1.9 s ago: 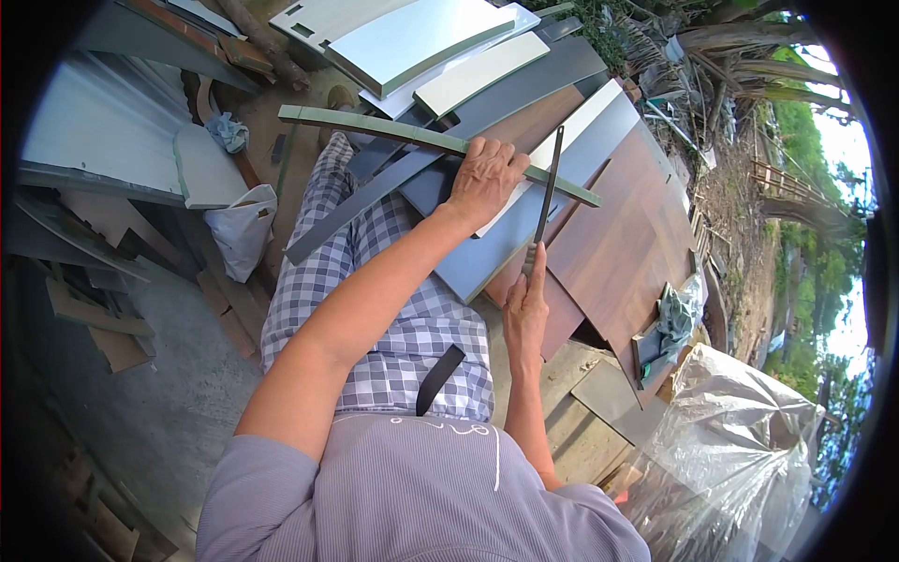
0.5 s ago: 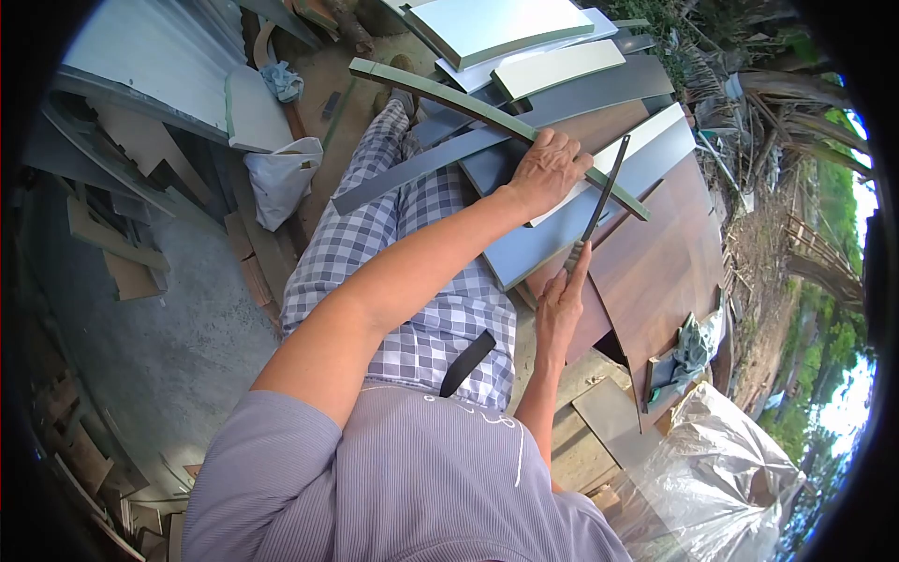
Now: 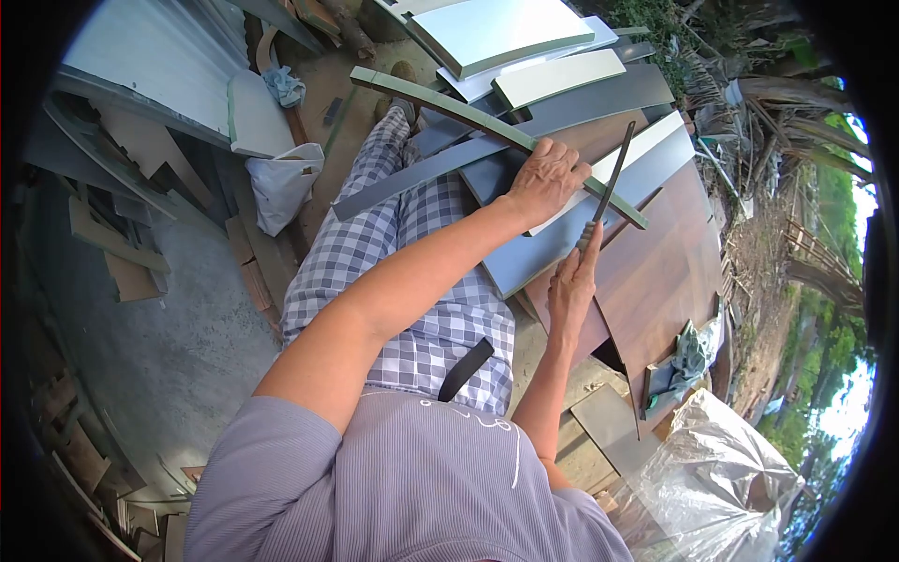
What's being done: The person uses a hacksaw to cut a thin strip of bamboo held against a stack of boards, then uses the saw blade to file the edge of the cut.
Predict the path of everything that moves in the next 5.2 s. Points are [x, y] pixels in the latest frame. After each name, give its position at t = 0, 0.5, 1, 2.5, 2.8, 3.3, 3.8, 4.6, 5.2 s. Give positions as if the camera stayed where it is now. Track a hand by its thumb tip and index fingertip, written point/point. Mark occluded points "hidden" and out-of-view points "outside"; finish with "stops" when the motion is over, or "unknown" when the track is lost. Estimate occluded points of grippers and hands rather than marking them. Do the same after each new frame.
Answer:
hacksaw blade with wrapped handle: [607, 194] [600, 203] [602, 203] [608, 178] [600, 202] [606, 182] [607, 178] [600, 197] [608, 168]
right hand: [576, 252]/[602, 225] [568, 268]/[594, 240] [573, 265]/[598, 237] [580, 236]/[604, 209] [567, 266]/[593, 238] [575, 243]/[601, 216] [577, 239]/[600, 211] [573, 264]/[596, 235] [583, 228]/[604, 202]

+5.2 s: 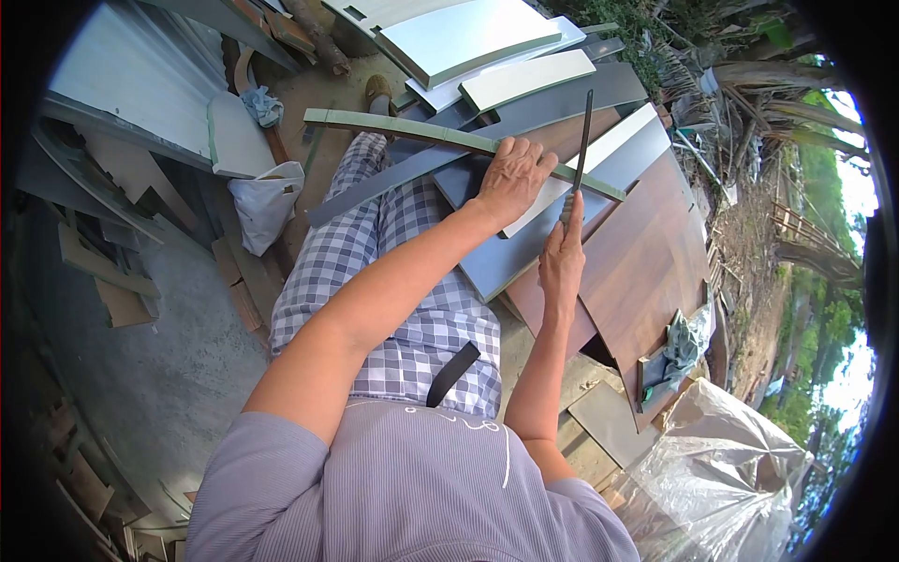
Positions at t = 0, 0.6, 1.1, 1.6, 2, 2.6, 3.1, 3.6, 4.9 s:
hacksaw blade with wrapped handle: [580, 164] [574, 194] [578, 180] [579, 174] [575, 189] [578, 177] [580, 162] [575, 182] [573, 191]
right hand: [559, 226]/[578, 198] [550, 263]/[571, 232] [554, 248]/[575, 219] [556, 237]/[576, 209] [552, 251]/[573, 221] [555, 242]/[575, 213] [557, 224]/[580, 195] [553, 246]/[575, 216] [550, 256]/[572, 226]

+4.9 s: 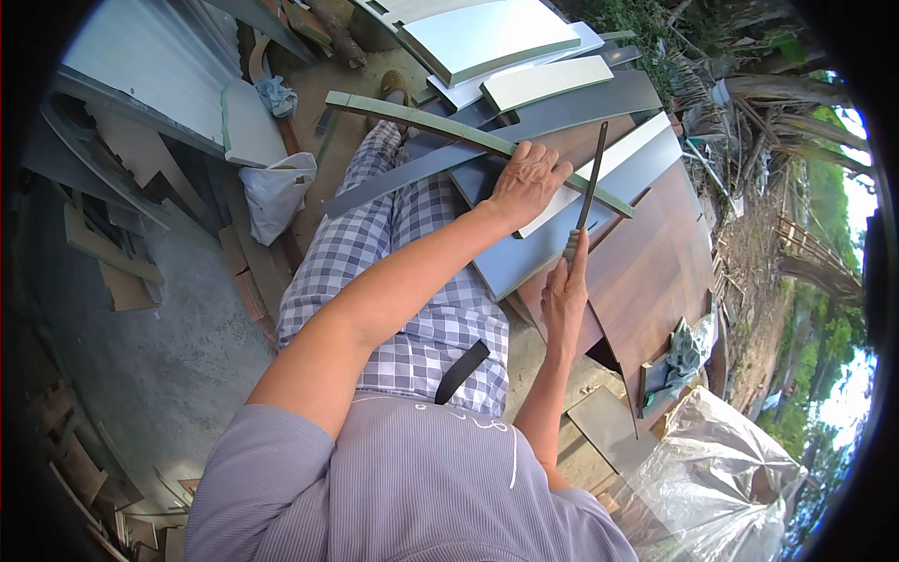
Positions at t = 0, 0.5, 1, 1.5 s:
long thin greenish strip: [486, 139] [486, 139] [490, 142] [508, 147]
hacksaw blade with wrapped handle: [589, 195] [589, 195] [589, 192] [607, 194]
left hand: [547, 177]/[561, 168] [546, 177]/[561, 168] [510, 152]/[520, 124] [523, 164]/[531, 144]
right hand: [564, 258]/[586, 229] [563, 258]/[584, 230] [561, 257]/[584, 229] [583, 253]/[604, 227]

